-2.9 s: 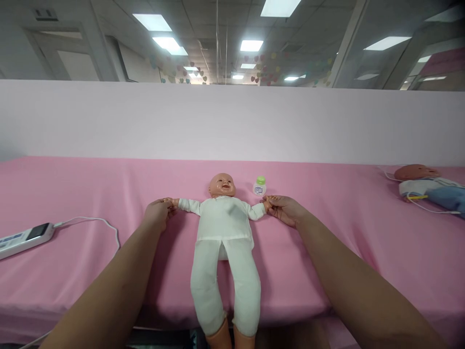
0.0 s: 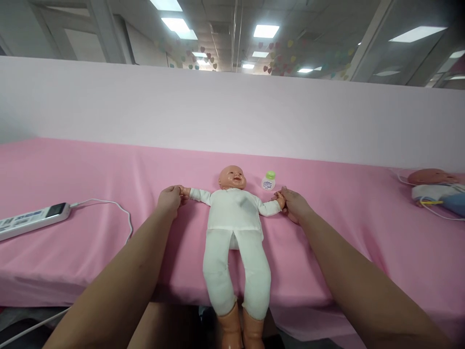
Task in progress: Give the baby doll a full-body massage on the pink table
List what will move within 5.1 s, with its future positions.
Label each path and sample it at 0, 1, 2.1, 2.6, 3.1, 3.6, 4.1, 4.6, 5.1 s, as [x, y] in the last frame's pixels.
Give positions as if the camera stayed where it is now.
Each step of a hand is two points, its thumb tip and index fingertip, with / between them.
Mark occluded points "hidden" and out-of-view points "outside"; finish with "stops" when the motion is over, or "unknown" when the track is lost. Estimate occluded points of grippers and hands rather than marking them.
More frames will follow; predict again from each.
left hand: [182, 190]/[183, 190] [183, 189]/[184, 189] [183, 188]/[184, 187] [187, 190]/[186, 188] [184, 186]/[186, 189] [186, 186]/[186, 187] [195, 184]/[194, 188] [197, 188]/[194, 190] [216, 198]/[216, 187]
right hand: [280, 187]/[277, 195] [277, 192]/[274, 192] [277, 193]/[273, 193] [279, 198]/[272, 196] [275, 190]/[273, 196] [283, 191]/[281, 186] [273, 191]/[271, 193] [272, 194]/[274, 190] [259, 202]/[259, 197]

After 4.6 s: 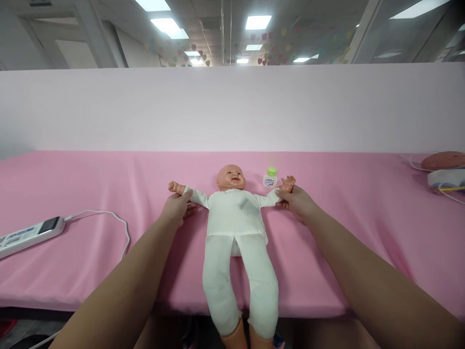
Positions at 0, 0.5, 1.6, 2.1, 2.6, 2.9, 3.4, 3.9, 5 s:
left hand: [194, 192]/[191, 194] [213, 202]/[213, 190] [189, 193]/[190, 194] [219, 204]/[219, 191] [218, 211]/[226, 197] [201, 191]/[199, 191] [199, 190]/[196, 189] [220, 209]/[227, 198] [199, 190]/[197, 188]
right hand: [274, 192]/[276, 188] [260, 203]/[260, 198] [276, 192]/[277, 194] [265, 196]/[263, 182] [257, 216]/[242, 207] [270, 190]/[270, 184] [273, 186]/[273, 185] [256, 218]/[240, 210] [272, 189]/[272, 183]

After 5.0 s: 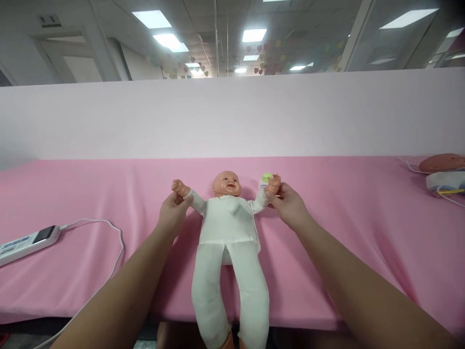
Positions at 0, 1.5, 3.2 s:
left hand: [192, 197]/[191, 195] [183, 198]/[181, 198] [186, 198]/[183, 194]

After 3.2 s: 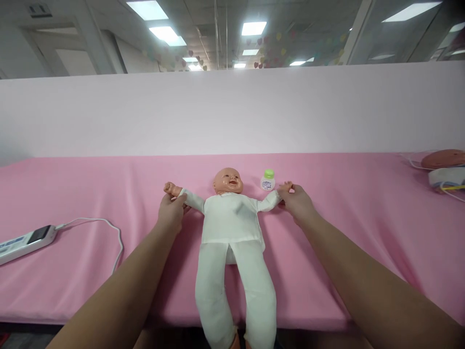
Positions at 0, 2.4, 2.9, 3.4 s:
baby doll in white outfit: [231, 231] hidden [239, 241] [236, 239]
left hand: [187, 196]/[183, 192] outside/[225, 334] outside/[173, 312] outside/[162, 301]

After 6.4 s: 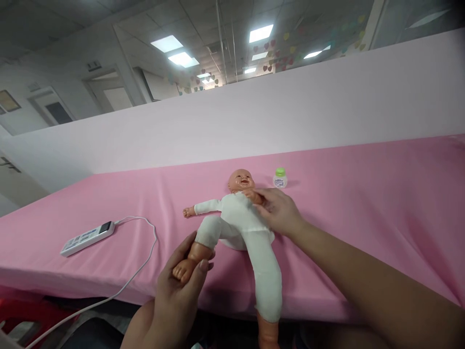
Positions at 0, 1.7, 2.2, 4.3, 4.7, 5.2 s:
right hand: [257, 204]/[250, 193] [288, 180]/[298, 173] [259, 209]/[247, 205] [257, 211]/[245, 205] [264, 199]/[259, 186] [293, 192]/[300, 189]

